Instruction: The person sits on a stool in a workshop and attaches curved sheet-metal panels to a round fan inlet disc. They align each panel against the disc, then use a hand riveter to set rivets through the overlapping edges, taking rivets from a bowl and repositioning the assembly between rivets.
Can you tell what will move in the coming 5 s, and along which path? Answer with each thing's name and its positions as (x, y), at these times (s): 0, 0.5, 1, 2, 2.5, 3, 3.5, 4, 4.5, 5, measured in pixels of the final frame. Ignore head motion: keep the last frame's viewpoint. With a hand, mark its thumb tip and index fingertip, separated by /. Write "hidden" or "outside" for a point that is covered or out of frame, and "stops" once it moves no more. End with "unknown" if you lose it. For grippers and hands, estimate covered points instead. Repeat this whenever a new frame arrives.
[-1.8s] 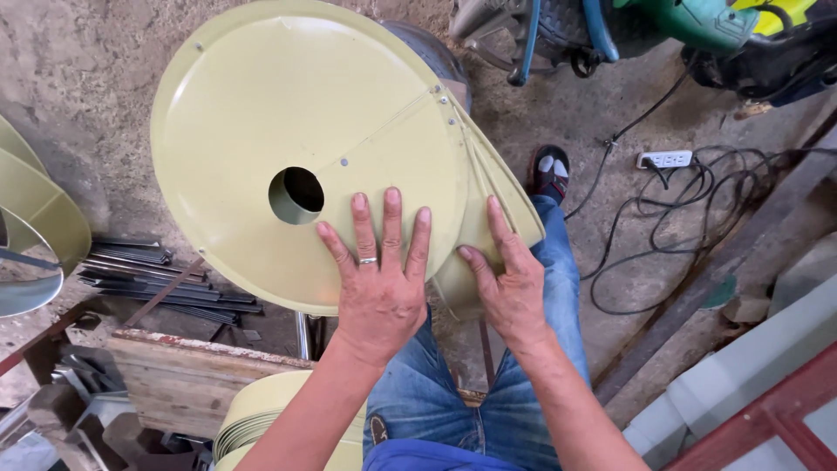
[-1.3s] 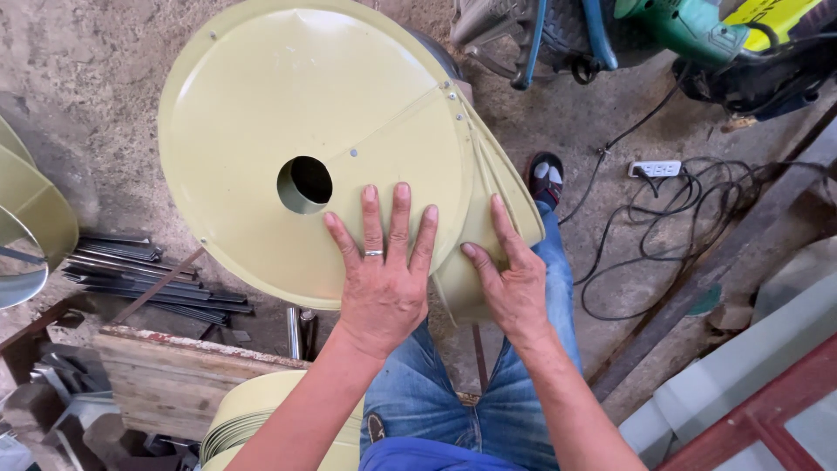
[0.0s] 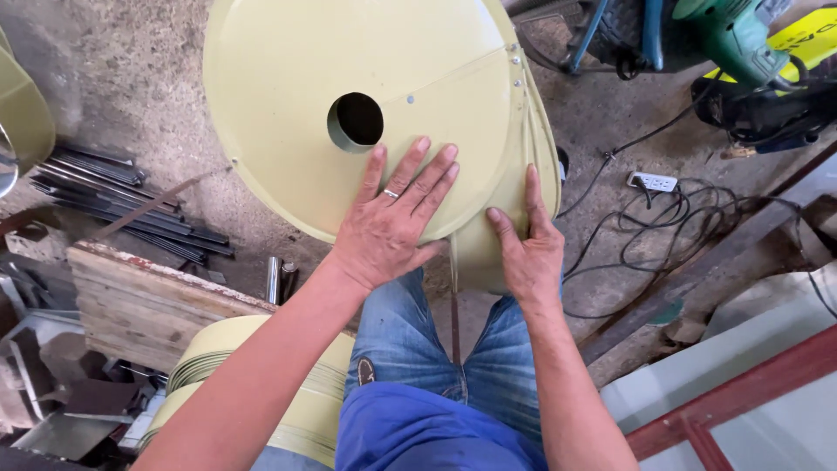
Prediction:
pale yellow metal disc assembly with curved panels: (369, 105) (363, 101) (380, 110) (368, 109) (361, 105) (352, 112) (349, 113) (345, 119) (350, 121) (353, 123)
green electric drill: (732, 33) (732, 33) (732, 33) (732, 33) outside outside (810, 156) (473, 178) (401, 151) (354, 134)
left hand: (436, 246)/(456, 166) (447, 240)/(452, 161) (469, 217)/(487, 65) (479, 201)/(484, 61) (474, 201)/(461, 47) (467, 202)/(458, 47) (466, 200)/(454, 61) (463, 194)/(453, 60) (462, 184)/(456, 58) (462, 171)/(458, 62)
right hand: (489, 213)/(533, 167) (488, 210)/(533, 163) (494, 223)/(525, 177) (653, 103)/(754, 46) (661, 63)/outside (741, 38)/outside (836, 273)/outside (600, 283)/(639, 184) (569, 268)/(601, 167) (547, 254)/(583, 148)

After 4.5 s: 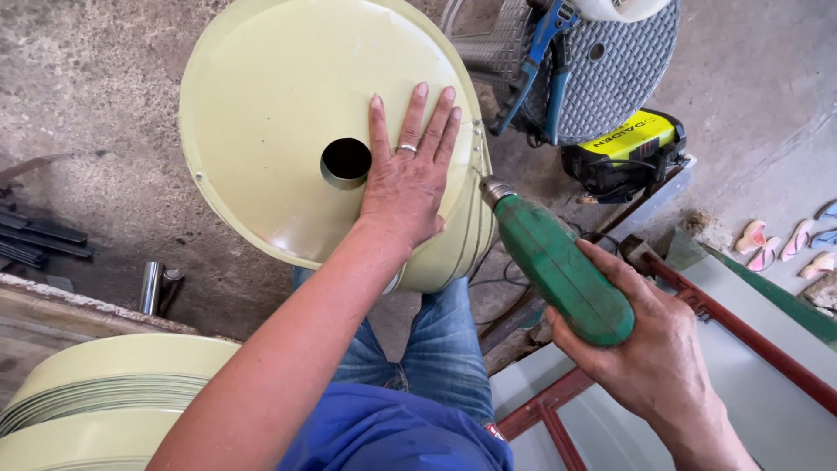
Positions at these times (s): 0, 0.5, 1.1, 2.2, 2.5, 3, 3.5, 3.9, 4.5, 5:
pale yellow metal disc assembly with curved panels: (332, 136) (330, 136) (333, 139) (337, 134) (336, 132) (339, 131) (345, 129) (357, 138) (370, 139) (363, 135)
green electric drill: (557, 264) (534, 250) (500, 227) (509, 229) (509, 233) (522, 228) (828, 408) (652, 187) (631, 71) (621, 88)
blue hand riveter: (543, 63) (543, 63) (543, 63) (543, 63) (543, 63) (543, 63) (543, 63) (543, 63) (543, 63) (536, 90)
left hand: (432, 216)/(455, 109) (433, 204)/(453, 111) (432, 180)/(450, 112) (430, 197)/(453, 111) (428, 196)/(451, 108) (431, 208)/(453, 107) (436, 224)/(453, 105) (440, 232)/(451, 109) stops
right hand: (554, 317)/(582, 243) (545, 308)/(575, 228) (519, 287)/(551, 204) (509, 294)/(530, 201) (509, 297)/(526, 204) (522, 292)/(544, 201) (798, 429)/(758, 338) (624, 208)/(668, 179) (574, 96)/(647, 81) (516, 104)/(561, 92)

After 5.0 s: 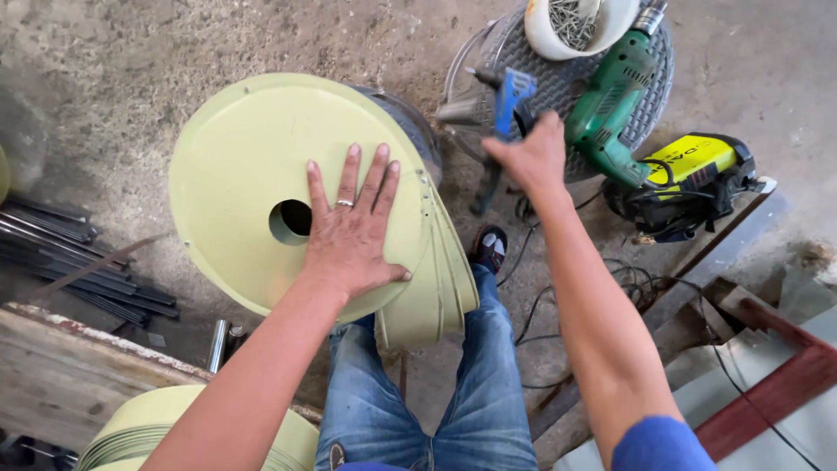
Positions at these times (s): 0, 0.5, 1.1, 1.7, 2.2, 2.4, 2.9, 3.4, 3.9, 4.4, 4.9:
pale yellow metal disc assembly with curved panels: (306, 200) (298, 200) (294, 199) (285, 205) (295, 201) (296, 198) (293, 207) (296, 209) (297, 209) (305, 206) (306, 198)
blue hand riveter: (506, 124) (494, 242) (459, 254) (439, 237) (467, 263) (462, 260) (462, 266) (458, 272) (465, 270) (537, 291) (583, 320)
left hand: (406, 281)/(393, 164) (402, 281)/(391, 163) (397, 278)/(391, 164) (427, 245)/(400, 166) (427, 239)/(412, 176) (427, 234)/(415, 177) (427, 244)/(411, 179) (422, 248)/(412, 184) (428, 253)/(412, 185) (422, 246)/(418, 184) (419, 245)/(425, 228)
right hand: (488, 142)/(538, 121) (483, 263)/(530, 215) (479, 264)/(475, 239) (467, 265)/(475, 258) (477, 327)/(489, 294) (475, 304)/(490, 282) (476, 329)/(486, 272) (481, 330)/(496, 279) (466, 325)/(488, 285) (515, 329)/(525, 333) (585, 345)/(579, 346)

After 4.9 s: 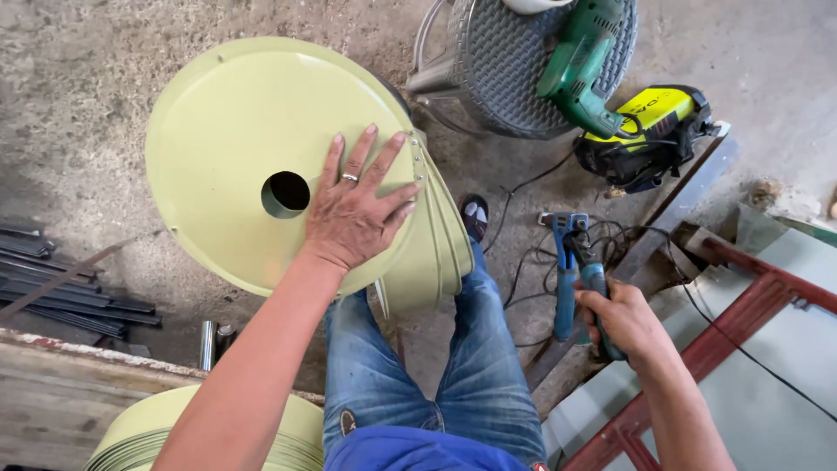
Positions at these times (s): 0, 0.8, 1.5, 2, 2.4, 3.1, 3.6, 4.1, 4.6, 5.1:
blue hand riveter: (575, 268) (421, 178) (414, 177) (421, 183) (419, 182) (419, 182) (421, 184) (414, 187) (417, 192) (418, 167)
small silver rivet: hidden hidden hidden hidden hidden outside (475, 16) (400, 101) (401, 109) (373, 89)
left hand: (410, 208)/(414, 191) (423, 222)/(405, 207) (412, 211)/(417, 156) (414, 216)/(395, 207) (412, 216)/(389, 212) (413, 216)/(392, 209) (414, 220)/(396, 209) (406, 224)/(389, 216) (404, 222)/(387, 218) (410, 209)/(402, 190)
right hand: (581, 291)/(574, 294) (434, 229)/(450, 233) (527, 35)/(537, 34) outside outside outside outside (388, 81)/(398, 74) (399, 114)/(408, 96) (428, 181)/(438, 153)

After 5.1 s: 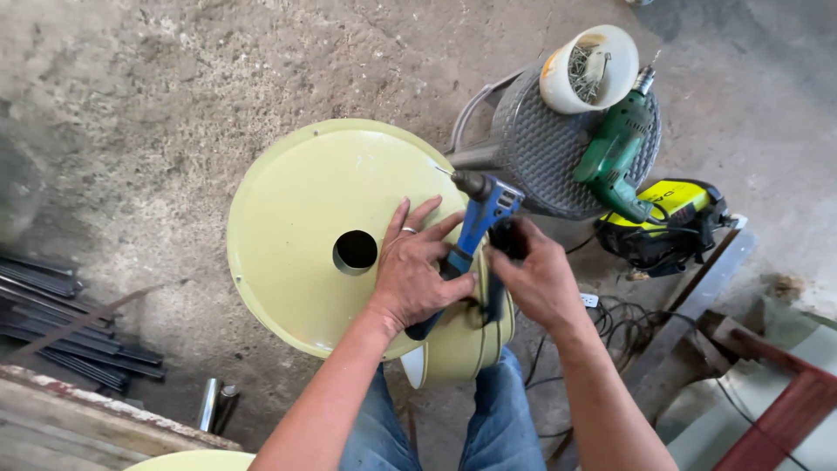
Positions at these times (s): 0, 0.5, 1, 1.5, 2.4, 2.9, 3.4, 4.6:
pale yellow metal disc assembly with curved panels: (358, 242) (374, 248) (388, 245) (409, 239) (412, 247) (384, 238) (369, 232) (355, 245)
blue hand riveter: (477, 239) (489, 243) (550, 241) (538, 142) (549, 146) stops
left hand: (472, 279)/(463, 260) (496, 290)/(461, 274) (506, 279)/(467, 270) (515, 274)/(472, 270) (517, 273)/(476, 268) (497, 249)/(476, 239) (414, 355)/(426, 362) (425, 351)/(442, 347)
right hand: (486, 253)/(494, 227) (503, 240)/(506, 205) (559, 213)/(536, 203) (529, 155)/(554, 136) (509, 246)/(505, 237) (470, 249)/(492, 229) (476, 252)/(490, 236) (465, 260)/(480, 246)

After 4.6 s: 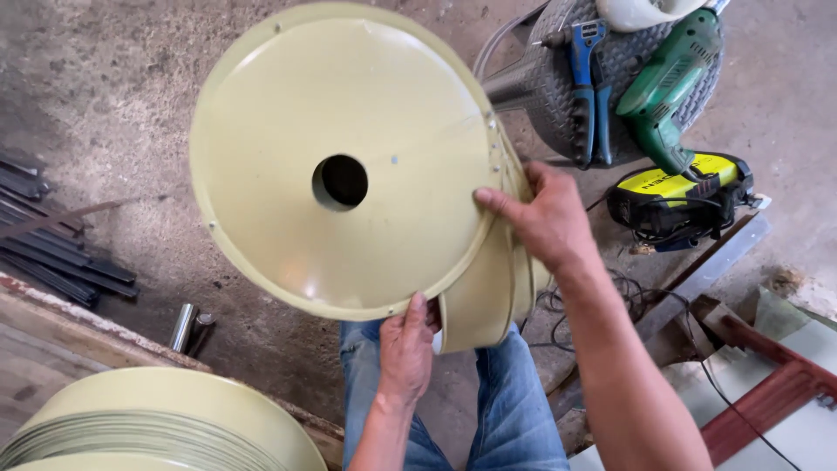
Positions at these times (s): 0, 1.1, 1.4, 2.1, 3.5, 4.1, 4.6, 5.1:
pale yellow metal disc assembly with curved panels: (351, 165) (357, 170) (367, 173) (374, 196) (366, 223) (338, 244) stops
left hand: (417, 299)/(435, 298) (412, 276)/(394, 246) (410, 273)/(391, 245) (414, 294)/(395, 272) (434, 306)/(432, 282) (366, 366)/(375, 363) (320, 432)/(318, 425) outside
right hand: (479, 196)/(498, 186) (502, 177)/(493, 176) (503, 172)/(498, 176) (506, 158)/(500, 157) (509, 223)/(540, 181) (301, 381)/(331, 319) (401, 428)/(405, 403) (411, 353)/(409, 343)

